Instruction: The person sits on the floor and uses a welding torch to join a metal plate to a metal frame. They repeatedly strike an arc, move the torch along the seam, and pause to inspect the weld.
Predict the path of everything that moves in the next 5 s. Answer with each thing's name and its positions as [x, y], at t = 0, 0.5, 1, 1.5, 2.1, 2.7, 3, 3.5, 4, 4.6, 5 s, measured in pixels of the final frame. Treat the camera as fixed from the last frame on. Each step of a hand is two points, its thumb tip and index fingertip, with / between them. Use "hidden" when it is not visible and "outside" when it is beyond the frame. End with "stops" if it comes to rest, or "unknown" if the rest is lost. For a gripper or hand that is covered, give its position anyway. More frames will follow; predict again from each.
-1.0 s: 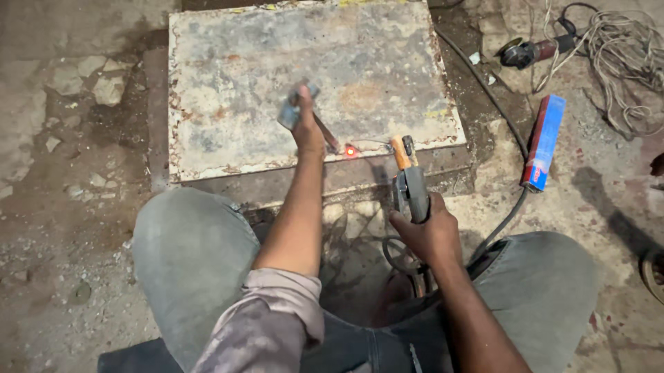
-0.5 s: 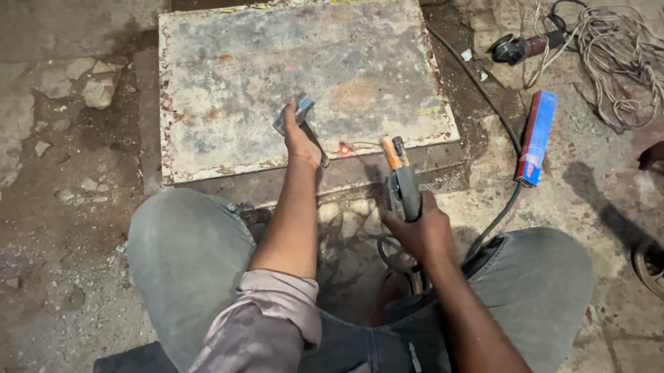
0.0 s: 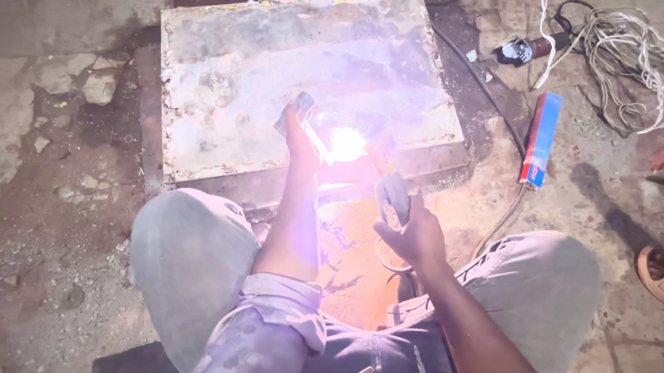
left hand: [292, 107]/[302, 101] [300, 105]/[307, 100] [305, 106]/[308, 102] [306, 105]/[313, 101] [306, 108]/[318, 107] [306, 106]/[311, 101] [305, 105]/[311, 98] [309, 107]/[318, 104] stops

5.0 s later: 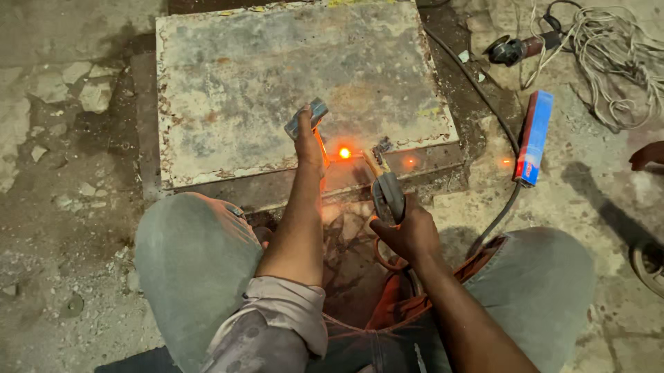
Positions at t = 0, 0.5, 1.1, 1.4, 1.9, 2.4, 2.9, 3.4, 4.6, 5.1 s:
steel-headed hammer: [311, 130] [310, 130] [292, 131] [297, 133] [306, 130] [289, 132] [304, 127] [304, 126] [307, 128] [310, 127]
welding electrode holder with rod: [386, 188] [418, 203] [421, 210] [363, 187] [373, 191] [408, 191] [387, 177] [385, 178] [385, 177] [398, 169]
left hand: [307, 110]/[311, 107] [304, 111]/[311, 107] [276, 114]/[291, 116] [287, 110]/[302, 111] [293, 113]/[307, 121] [277, 112]/[288, 109] [293, 110]/[308, 113] [295, 111]/[307, 105] [301, 110]/[311, 105] [306, 113]/[320, 121]
right hand: [376, 224]/[401, 203] [416, 180]/[405, 200] [406, 183]/[405, 201] [375, 209]/[400, 183] [378, 223]/[397, 187] [406, 188]/[411, 202] [371, 206]/[397, 195] [370, 209]/[398, 193] [371, 208]/[402, 189] [376, 197]/[409, 179]

